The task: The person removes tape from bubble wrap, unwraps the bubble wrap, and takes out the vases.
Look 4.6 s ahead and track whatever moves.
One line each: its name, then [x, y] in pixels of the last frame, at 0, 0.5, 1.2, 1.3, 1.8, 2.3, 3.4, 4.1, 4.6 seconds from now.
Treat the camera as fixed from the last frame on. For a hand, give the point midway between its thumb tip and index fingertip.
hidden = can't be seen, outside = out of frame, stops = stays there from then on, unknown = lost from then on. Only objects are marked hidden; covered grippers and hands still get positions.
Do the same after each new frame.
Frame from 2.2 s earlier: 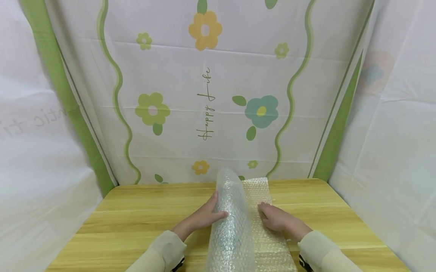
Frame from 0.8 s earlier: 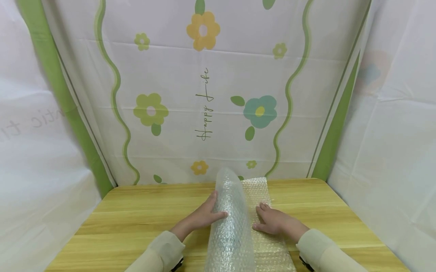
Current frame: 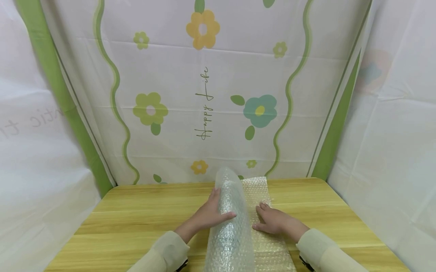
left hand: [227, 201] [228, 203] [223, 202] [222, 202] [215, 202] [218, 202] [227, 206] [220, 201] [214, 200]

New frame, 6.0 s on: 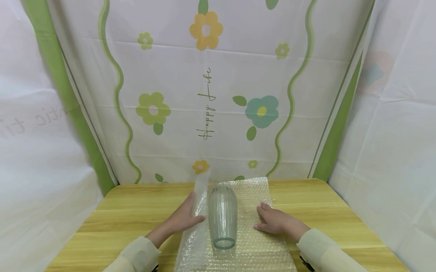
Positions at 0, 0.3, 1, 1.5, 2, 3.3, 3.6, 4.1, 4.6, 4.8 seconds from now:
clear bubble wrap sheet: [233, 226] [232, 226] [232, 227] [231, 227] [230, 227] [226, 226] [224, 226] [221, 226] stops
left hand: [198, 205] [196, 207] [197, 208] [197, 210] [195, 211] [174, 214] [168, 218] [162, 222] [162, 224] [164, 225]

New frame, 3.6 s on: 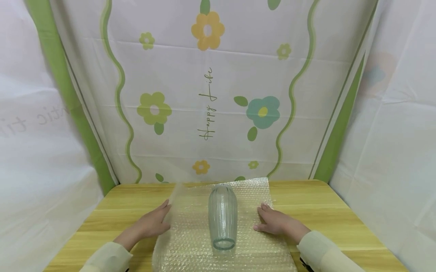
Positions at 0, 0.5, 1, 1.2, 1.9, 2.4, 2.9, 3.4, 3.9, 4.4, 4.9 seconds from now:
left hand: [168, 218] [162, 221] [162, 224] [164, 225] [172, 224] [177, 226] stops

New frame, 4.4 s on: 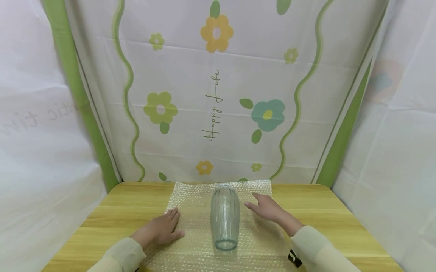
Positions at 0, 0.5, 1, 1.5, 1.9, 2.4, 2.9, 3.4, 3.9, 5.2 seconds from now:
ribbed glass vase: [225, 218] [225, 218] [225, 218] [226, 218] [226, 218] [227, 218] [229, 214] [239, 199] [248, 191] [285, 179]
right hand: [251, 200] [235, 199] [224, 201] [222, 206] [226, 203] [229, 202] [228, 202] [242, 187] [251, 180] [288, 173]

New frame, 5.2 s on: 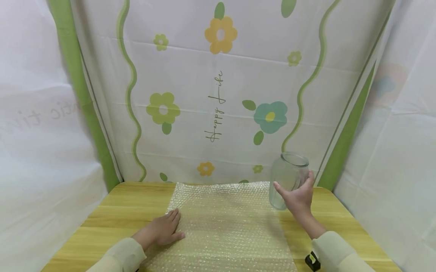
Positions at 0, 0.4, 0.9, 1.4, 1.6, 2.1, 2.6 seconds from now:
ribbed glass vase: [287, 181] [302, 183] [319, 187] [330, 193] [333, 193] [337, 197] [339, 198]
right hand: [291, 176] [307, 176] [326, 181] [337, 185] [339, 187] [343, 190] [345, 192]

